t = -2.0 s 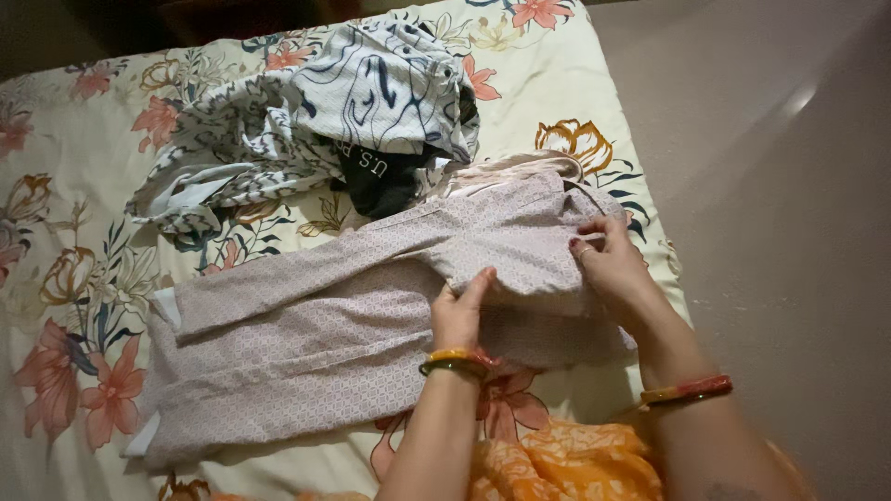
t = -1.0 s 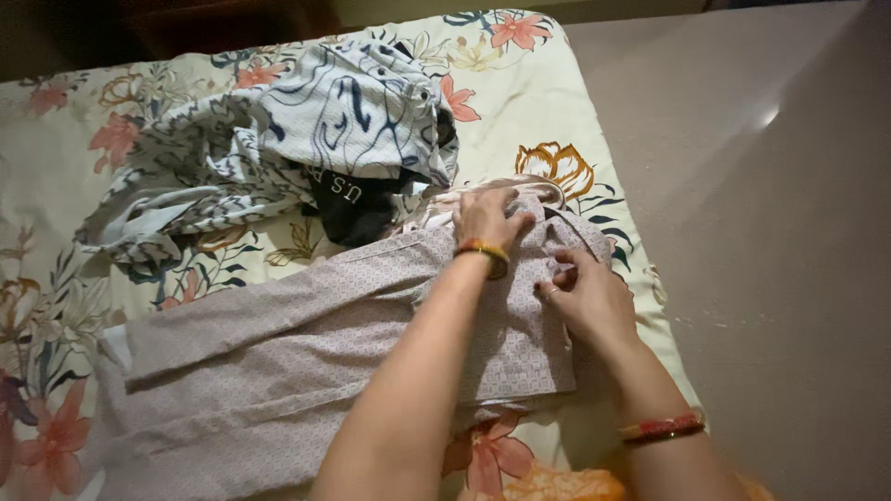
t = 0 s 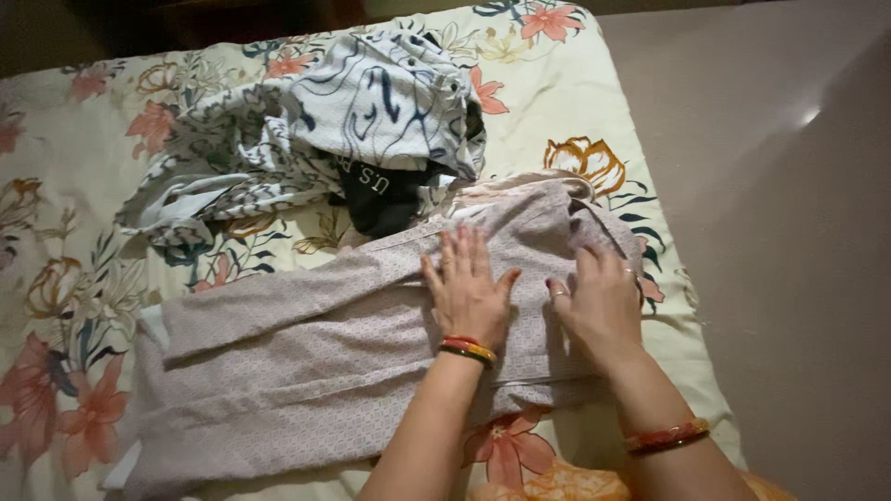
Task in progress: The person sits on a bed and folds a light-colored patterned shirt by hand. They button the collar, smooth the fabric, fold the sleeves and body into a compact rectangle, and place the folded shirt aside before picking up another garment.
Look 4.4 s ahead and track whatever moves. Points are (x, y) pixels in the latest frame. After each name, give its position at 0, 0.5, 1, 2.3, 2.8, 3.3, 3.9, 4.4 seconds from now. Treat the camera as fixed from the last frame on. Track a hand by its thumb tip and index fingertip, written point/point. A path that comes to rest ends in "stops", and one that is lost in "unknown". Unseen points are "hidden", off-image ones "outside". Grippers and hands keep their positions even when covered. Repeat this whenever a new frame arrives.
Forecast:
light pink patterned shirt: (397, 331) (417, 323) (422, 325) (423, 340) (420, 344) (401, 343) (416, 340) (409, 337)
left hand: (516, 273)/(481, 229) (340, 294)/(333, 286) (204, 355)/(187, 338) (189, 370)/(171, 366) (195, 331)/(170, 318) (329, 322)/(332, 289) (208, 342)/(170, 323) (191, 448)/(169, 430)
right hand: (551, 293)/(576, 259) (505, 298)/(516, 264) (433, 292)/(433, 270) (461, 310)/(454, 291) (428, 312)/(447, 236) (419, 297)/(418, 252) (420, 305)/(441, 247) (401, 363)/(401, 307)

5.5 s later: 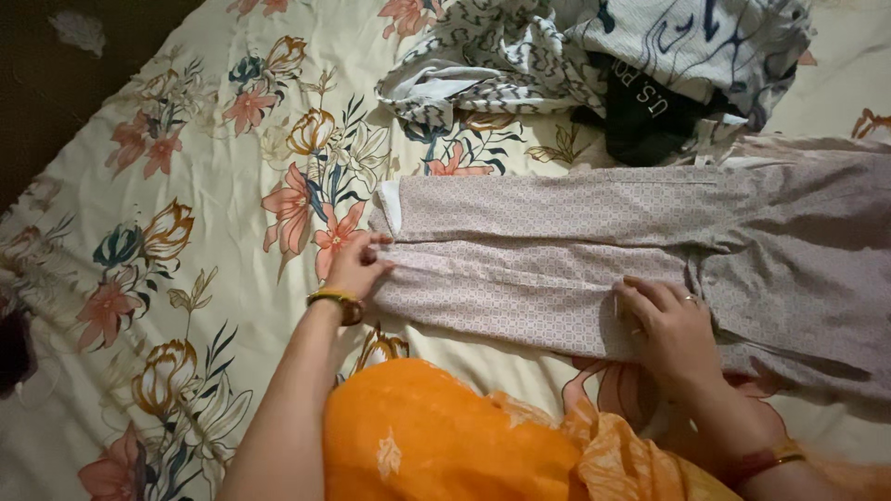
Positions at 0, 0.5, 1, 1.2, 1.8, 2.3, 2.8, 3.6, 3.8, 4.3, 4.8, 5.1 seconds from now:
light pink patterned shirt: (626, 264) (630, 263) (629, 262) (628, 262) (623, 262) (628, 257) (639, 262) (717, 255) (737, 263) (750, 272) (734, 274) (723, 267)
left hand: (393, 270)/(387, 247) (367, 272)/(367, 270) (382, 257)/(371, 255) (390, 263)/(370, 247) (335, 286)/(338, 272) (374, 287)/(348, 276) (402, 248)/(356, 238) (444, 196)/(436, 168) (563, 220)/(556, 205) (525, 241)/(533, 212) (574, 263)/(580, 251) (531, 326)/(540, 306)
right hand: (630, 323)/(616, 289) (636, 309)/(628, 293) (628, 307)/(625, 286) (632, 305)/(624, 281) (627, 302)/(626, 282) (578, 323)/(580, 273) (631, 281)/(658, 237) (642, 275)/(664, 242) (674, 258)/(673, 238) (663, 263)/(656, 247) (642, 236)/(653, 219) (623, 205)/(647, 170)

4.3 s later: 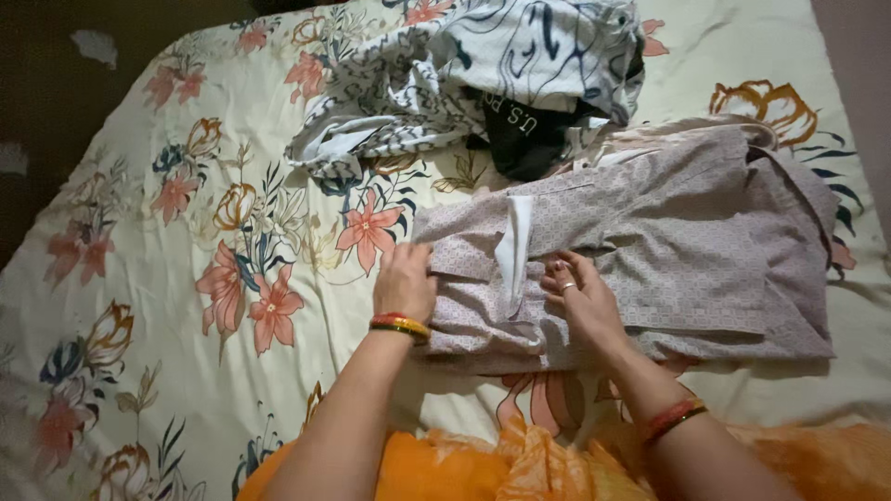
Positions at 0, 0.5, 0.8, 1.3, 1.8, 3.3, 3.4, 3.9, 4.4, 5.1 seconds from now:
light pink patterned shirt: (633, 264) (617, 269) (608, 265) (601, 274) (605, 271) (609, 258) (624, 245) (601, 260) (581, 236) (575, 261)
left hand: (434, 274)/(435, 247) (479, 287)/(485, 274) (458, 353)/(466, 332) (417, 355)/(419, 337) (420, 336)/(415, 340) (501, 322)/(496, 276) (510, 331)/(507, 293) (428, 281)/(426, 279) (457, 349)/(436, 331) (451, 351)/(424, 338)
right hand: (561, 271)/(557, 255) (537, 249)/(547, 230) (517, 223)/(530, 188) (514, 304)/(528, 283) (510, 284)/(506, 265) (494, 212)/(504, 186) (499, 213)/(506, 193) (475, 239)/(474, 229) (425, 214)/(431, 213) (420, 251)/(427, 208)

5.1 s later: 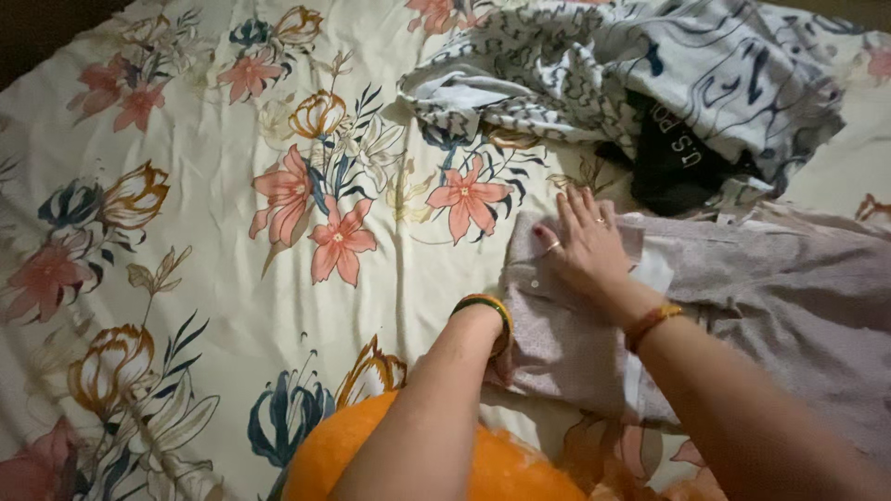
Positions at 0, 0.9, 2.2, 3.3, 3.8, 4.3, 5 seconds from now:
light pink patterned shirt: (710, 309) (706, 312) (688, 319) (671, 327) (678, 324) (679, 338) (674, 343)
left hand: (532, 350)/(495, 325) (549, 244)/(536, 215) (730, 446)/(709, 390) (754, 341)/(771, 306) (766, 326)/(757, 282) (737, 235)/(728, 216) (734, 218)/(722, 195)
right hand: (532, 238)/(551, 196) (597, 275)/(605, 237) (767, 309)/(780, 303) (780, 449)/(797, 441) (801, 490)/(815, 466) (803, 451)/(793, 434) (782, 451)/(785, 424)

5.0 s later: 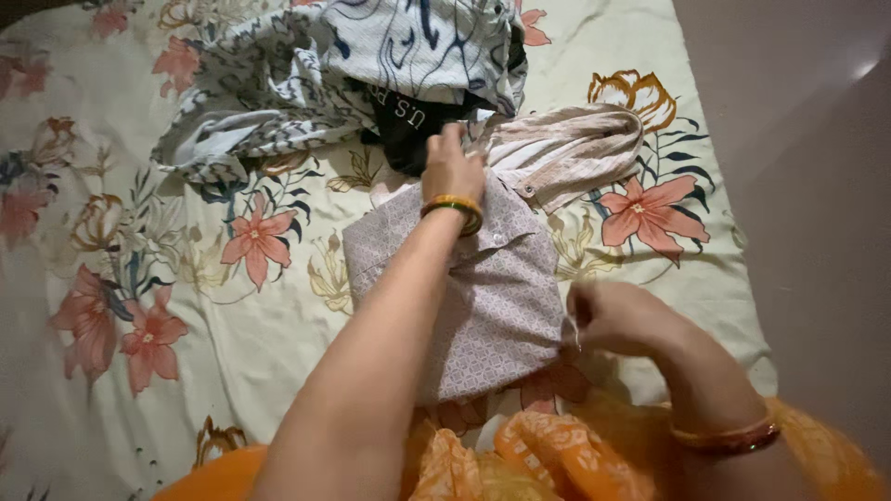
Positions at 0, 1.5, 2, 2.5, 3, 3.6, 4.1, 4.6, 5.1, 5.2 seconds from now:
light pink patterned shirt: (466, 292) (455, 303) (435, 300) (437, 304) stops
left hand: (474, 159)/(459, 142) (352, 288)/(349, 277) (420, 429)/(399, 408) (408, 438)/(379, 399) (383, 382)/(337, 358) (350, 364)/(316, 342) (337, 330)/(298, 316) (335, 311)/(303, 303) (353, 315)/(301, 313) (354, 313)/(319, 315)
right hand: (567, 347)/(573, 319) (548, 250)/(546, 235) (525, 263)/(537, 263) (538, 262)/(548, 263) (549, 289)/(557, 278) (541, 285)/(553, 289) (509, 268)/(518, 235) (510, 257)/(482, 223) (492, 258)/(517, 212) (491, 260)/(510, 226)

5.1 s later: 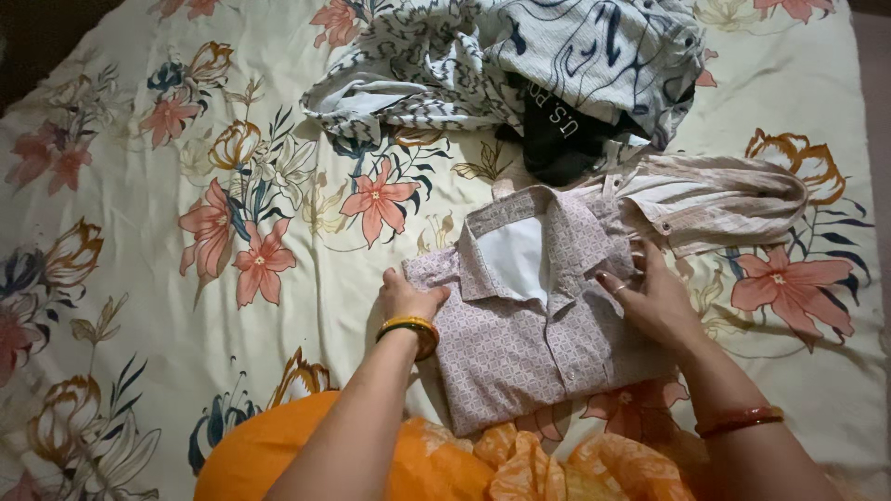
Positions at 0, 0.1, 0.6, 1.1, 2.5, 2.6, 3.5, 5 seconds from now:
light pink patterned shirt: (535, 309) (537, 307) (551, 235) (528, 285) (527, 284) (527, 285) (519, 281) (532, 276)
left hand: (447, 291)/(397, 275) (450, 290)/(413, 282) (384, 249)/(393, 230) (424, 309)/(431, 297) (548, 323)/(538, 302) (545, 330)/(533, 304) (540, 416)/(572, 379) (550, 354)/(549, 351)
right hand: (604, 276)/(640, 238) (604, 278)/(628, 250) (698, 258)/(687, 226) (640, 294)/(634, 281) (595, 339)/(613, 300) (603, 340)/(615, 302) (595, 303)/(594, 271) (656, 291)/(645, 246)

